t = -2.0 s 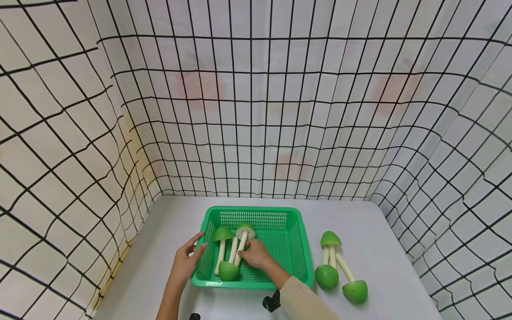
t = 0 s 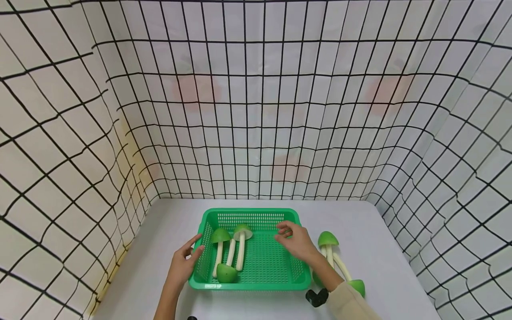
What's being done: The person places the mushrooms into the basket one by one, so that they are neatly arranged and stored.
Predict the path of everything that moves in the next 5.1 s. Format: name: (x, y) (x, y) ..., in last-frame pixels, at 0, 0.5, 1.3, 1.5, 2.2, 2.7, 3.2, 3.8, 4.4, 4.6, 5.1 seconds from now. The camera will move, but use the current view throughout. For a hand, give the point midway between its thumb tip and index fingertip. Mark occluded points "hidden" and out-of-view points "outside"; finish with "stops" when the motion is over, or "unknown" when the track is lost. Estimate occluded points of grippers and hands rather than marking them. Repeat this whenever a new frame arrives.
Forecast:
green-capped toy mushroom: (347, 275) (347, 275) (347, 275) (347, 275) (347, 275) (347, 275) (349, 278) (352, 279) (351, 269) (348, 264) (339, 255)
right hand: (279, 231) (294, 230) (326, 230) (331, 231) (343, 241) (344, 252) (342, 262) (347, 262) (348, 250) (347, 247) (339, 236)

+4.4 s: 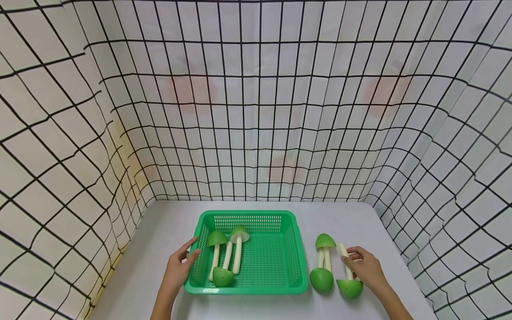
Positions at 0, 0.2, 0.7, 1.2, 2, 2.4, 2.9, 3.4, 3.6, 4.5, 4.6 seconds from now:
green-capped toy mushroom: (349, 274) (346, 269) (336, 260) (326, 251) (305, 245) (294, 244) (276, 249) (267, 253) (264, 255) (256, 264) (257, 263)
right hand: (346, 253) (345, 249) (337, 238) (328, 231) (307, 226) (296, 225) (278, 231) (269, 236) (266, 238) (258, 246) (259, 247)

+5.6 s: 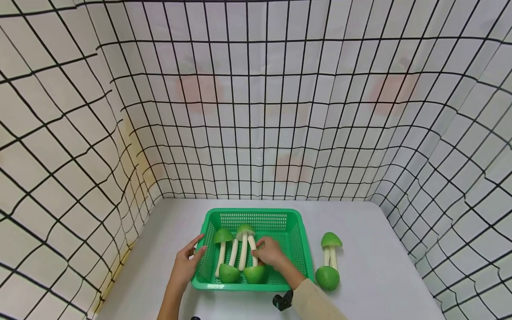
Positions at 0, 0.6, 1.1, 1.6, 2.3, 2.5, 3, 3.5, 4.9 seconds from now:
right hand: (256, 249) (256, 250) (257, 249) (260, 252) (256, 253) (258, 250) (268, 244) (277, 240) (316, 233)

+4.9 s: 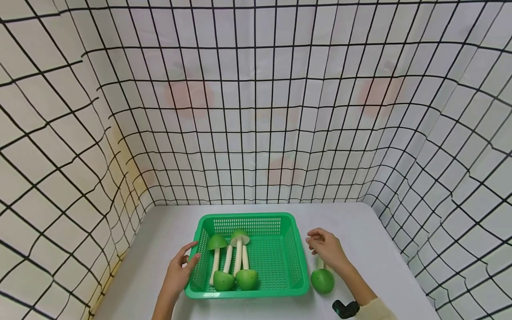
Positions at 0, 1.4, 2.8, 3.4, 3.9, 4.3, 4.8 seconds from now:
green-capped toy mushroom: hidden (327, 252) (330, 249) (328, 242) (322, 236) (316, 231) (307, 227)
right hand: (310, 236) (334, 259) (334, 256) (331, 249) (325, 242) (319, 238) (310, 233)

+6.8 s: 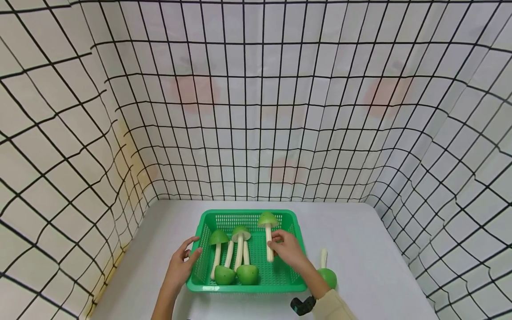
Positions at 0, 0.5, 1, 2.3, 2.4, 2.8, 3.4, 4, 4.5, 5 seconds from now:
green-capped toy mushroom: (268, 232) (264, 237) (261, 239) (260, 248) stops
right hand: (271, 239) (267, 243) (265, 246) (264, 256) (263, 257) (266, 255) (275, 242) (313, 235) (327, 247) (327, 258)

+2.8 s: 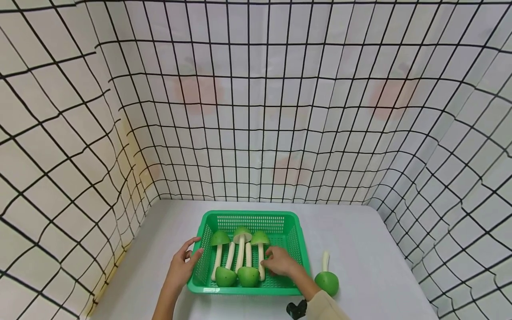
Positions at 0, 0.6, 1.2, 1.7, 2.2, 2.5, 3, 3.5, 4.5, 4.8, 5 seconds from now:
green-capped toy mushroom: (326, 275) (326, 275) (326, 275) (326, 275) (326, 275) (326, 275) (328, 274) (331, 262) (300, 247) (286, 249) (283, 251)
right hand: (267, 257) (277, 244) (315, 238) (329, 250) (329, 261) (328, 263) (329, 259) (333, 245) (300, 229) (287, 231) (284, 233)

